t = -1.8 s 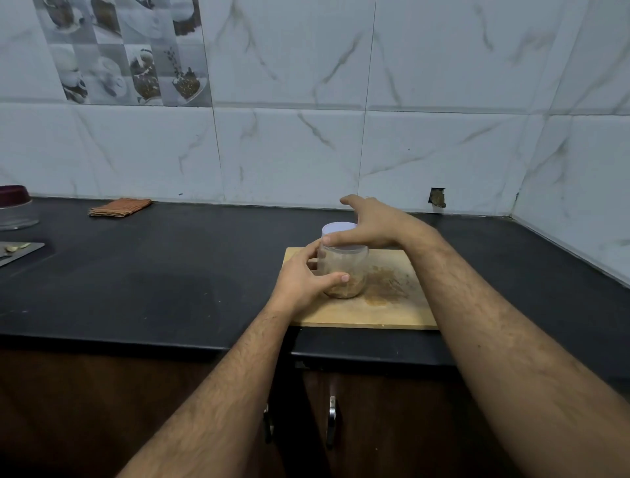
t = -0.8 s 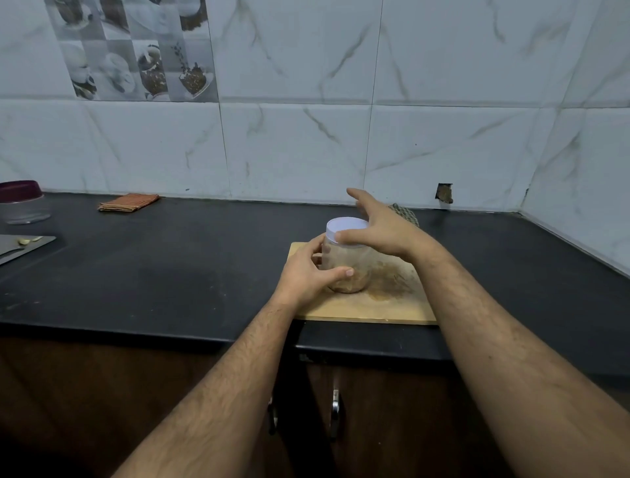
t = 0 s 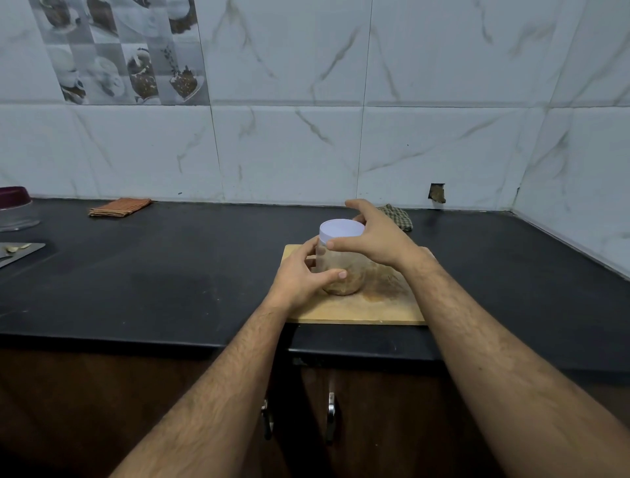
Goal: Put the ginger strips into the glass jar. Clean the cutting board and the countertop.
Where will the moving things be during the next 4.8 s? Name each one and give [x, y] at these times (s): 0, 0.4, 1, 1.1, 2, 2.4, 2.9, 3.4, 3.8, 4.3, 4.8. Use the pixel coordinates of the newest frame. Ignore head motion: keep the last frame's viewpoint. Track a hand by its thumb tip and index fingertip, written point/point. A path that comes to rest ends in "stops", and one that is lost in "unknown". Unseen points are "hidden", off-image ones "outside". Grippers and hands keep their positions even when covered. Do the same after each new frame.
clear jar with ginger strips: [342, 265] [343, 267] [344, 269] [343, 270] [343, 268] [348, 250] [343, 223] [343, 217] stops
lavender jar lid: [341, 229] [342, 230] [344, 231] [345, 232] [344, 234] [349, 214] [343, 194] stops
left hand: [345, 271]/[326, 234] [344, 274]/[331, 237] [344, 275]/[335, 238] [342, 276]/[335, 239] [330, 276]/[328, 244] [339, 255]/[336, 225] [336, 228]/[332, 204] [339, 220]/[330, 203] [335, 220]/[316, 203] [383, 235]/[383, 237] [385, 256]/[383, 257]
right hand: [326, 244]/[344, 202] [333, 244]/[342, 210] [330, 243]/[353, 215] [330, 242]/[355, 211] [355, 276]/[361, 250] [356, 257]/[364, 231] [352, 229]/[357, 210] [350, 220]/[354, 207] [354, 224]/[362, 206] [413, 227]/[412, 229] [438, 273]/[444, 275]

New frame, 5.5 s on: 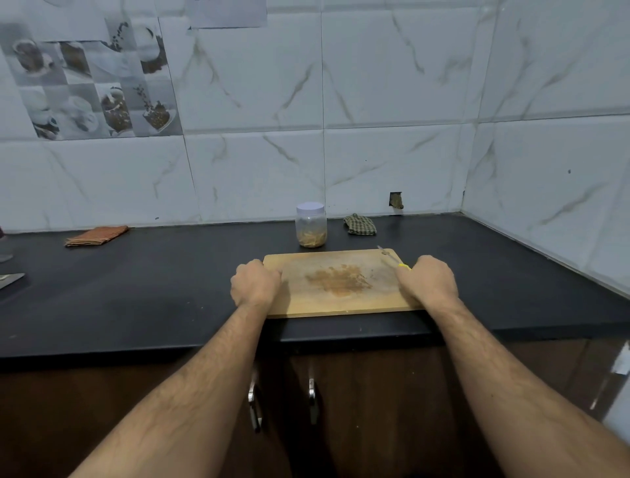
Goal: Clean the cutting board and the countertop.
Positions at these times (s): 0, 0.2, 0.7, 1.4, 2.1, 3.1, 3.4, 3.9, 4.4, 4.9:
wooden cutting board: [337, 282] [336, 281] [338, 283] [425, 298] [551, 358] outside outside outside outside outside
yellow-handled knife: [404, 266] [414, 276] [424, 273] [571, 315] outside outside outside outside outside outside
left hand: [277, 269]/[261, 271] [278, 279]/[255, 284] [276, 277]/[256, 290] [357, 286]/[343, 294] [459, 353]/[450, 359] outside outside outside outside outside
right hand: [403, 267]/[415, 278] [416, 285]/[424, 291] [426, 289]/[431, 292] [543, 331]/[559, 345] outside outside outside outside outside outside

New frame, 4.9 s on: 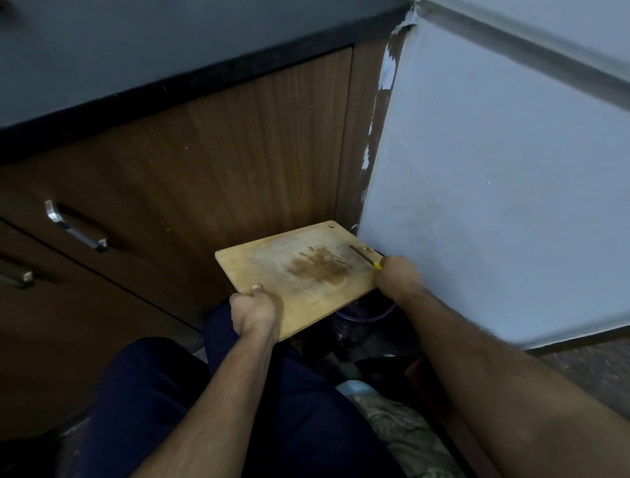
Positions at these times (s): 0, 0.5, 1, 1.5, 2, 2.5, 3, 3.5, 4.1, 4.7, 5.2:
wooden cutting board: [301, 273] [300, 273] [299, 271] [307, 263] [290, 248] [240, 210] [66, 119] outside outside outside outside
yellow-handled knife: [377, 265] [387, 269] [384, 262] [374, 229] [368, 202] [353, 145] [187, 25] outside [49, 1] [54, 3] outside
left hand: [253, 285]/[248, 297] [251, 284]/[245, 297] [249, 283]/[242, 295] [240, 278]/[240, 286] [201, 268]/[203, 274] [76, 249]/[89, 256] outside outside outside outside [32, 12]/[35, 12]
right hand: [387, 272]/[384, 274] [395, 276]/[393, 279] [393, 269]/[391, 270] [384, 234]/[383, 228] [381, 208]/[376, 201] [362, 155]/[362, 147] [209, 43]/[210, 29] outside [77, 7]/[86, 6] [82, 6]/[88, 10] [158, 2]/[163, 6]

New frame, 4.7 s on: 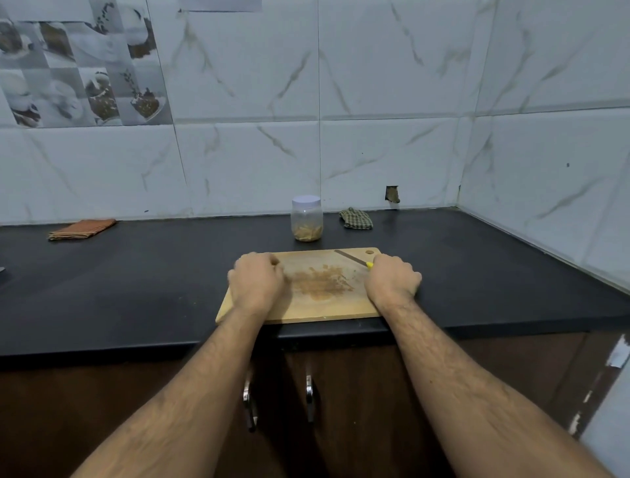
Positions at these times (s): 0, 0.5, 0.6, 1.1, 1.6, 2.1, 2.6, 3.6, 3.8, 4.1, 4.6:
yellow-handled knife: [368, 264] [422, 260] [424, 268] [427, 269] hidden hidden hidden [414, 275] stops
green checkered cloth: [355, 219] [355, 219] [355, 219] [355, 219] [355, 219] [355, 219] [349, 217] [307, 255] [304, 228] [269, 252] [266, 279]
left hand: [275, 262]/[276, 264] [362, 271]/[357, 267] [367, 271]/[362, 267] [362, 270]/[356, 266] [357, 257]/[351, 249] [342, 233]/[341, 229] [343, 236]/[341, 241] [258, 236]/[281, 245] [243, 261]/[251, 260] [246, 269]/[253, 282] [239, 278]/[250, 277]
right hand: [383, 268]/[380, 266] [426, 272]/[426, 272] [430, 278]/[429, 275] [432, 279]/[433, 276] [403, 246]/[411, 248] [358, 221]/[359, 215] [359, 218]/[360, 218] [312, 243]/[305, 248] [311, 229]/[304, 228] [268, 255]/[275, 252] [265, 282]/[262, 280]

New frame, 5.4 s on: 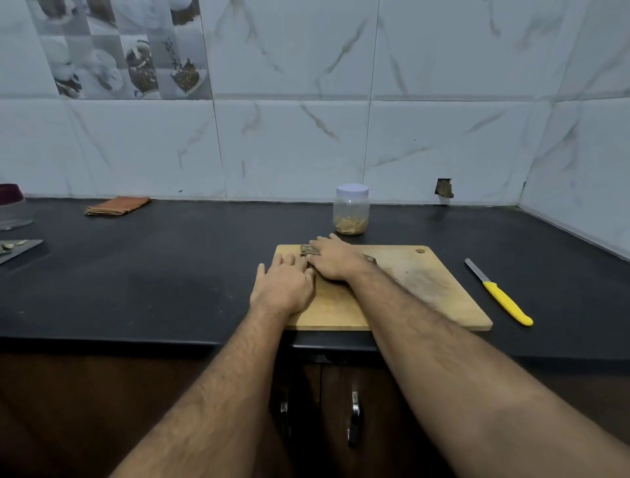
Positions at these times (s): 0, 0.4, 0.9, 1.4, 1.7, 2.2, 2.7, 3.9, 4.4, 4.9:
green checkered cloth: [312, 252] [350, 252] [327, 249] [406, 247] [415, 258] [412, 294] [381, 259] [387, 272] [368, 321] [324, 263]
left hand: [307, 267]/[304, 255] [304, 268]/[303, 261] [327, 263]/[325, 252] [325, 261]/[322, 255] [325, 261]/[324, 255] [324, 262]/[323, 256] [322, 262]/[321, 260] [320, 264]/[321, 260] [322, 262]/[322, 262] [292, 260]/[296, 250]
right hand: [308, 255]/[311, 245] [354, 252]/[353, 250] [327, 252]/[325, 246] [408, 249]/[403, 249] [413, 260]/[410, 252] [420, 289]/[411, 295] [385, 257]/[382, 250] [391, 269]/[389, 273] [366, 310]/[362, 323] [329, 245]/[328, 260]

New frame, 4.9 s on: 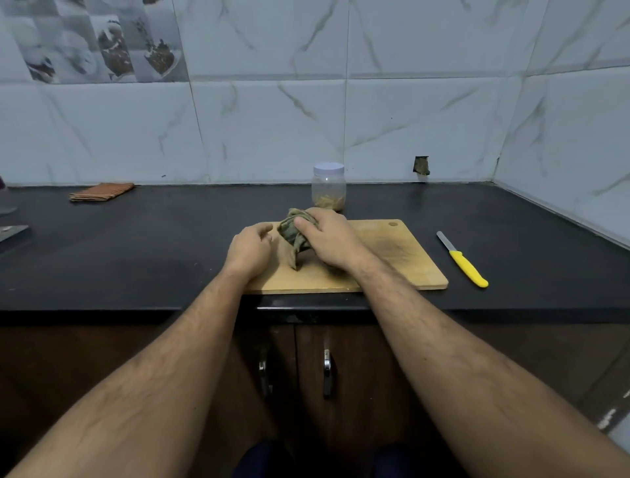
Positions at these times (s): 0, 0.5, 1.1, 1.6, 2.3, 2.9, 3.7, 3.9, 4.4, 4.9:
wooden cutting board: [340, 254] [340, 254] [340, 254] [340, 254] [340, 254] [337, 256] [258, 235] [240, 235] stops
green checkered cloth: [294, 234] [287, 269] [371, 294] [300, 268] [403, 281] [429, 270] [343, 238] [319, 237] [316, 236] [268, 259]
left hand: [268, 234]/[273, 225] [267, 238]/[273, 231] [308, 248]/[282, 248] [288, 234]/[295, 238] [305, 247]/[299, 247] [257, 253]/[248, 257] [176, 238]/[167, 245] [162, 240]/[150, 246] [164, 241]/[152, 246] [217, 216]/[224, 226]
right hand: [298, 217]/[299, 231] [286, 277]/[290, 280] [371, 302]/[368, 298] [298, 274]/[302, 279] [387, 259]/[408, 271] [404, 258]/[418, 263] [327, 223]/[332, 229] [303, 225]/[309, 230] [300, 221]/[309, 226] [241, 202]/[263, 213]

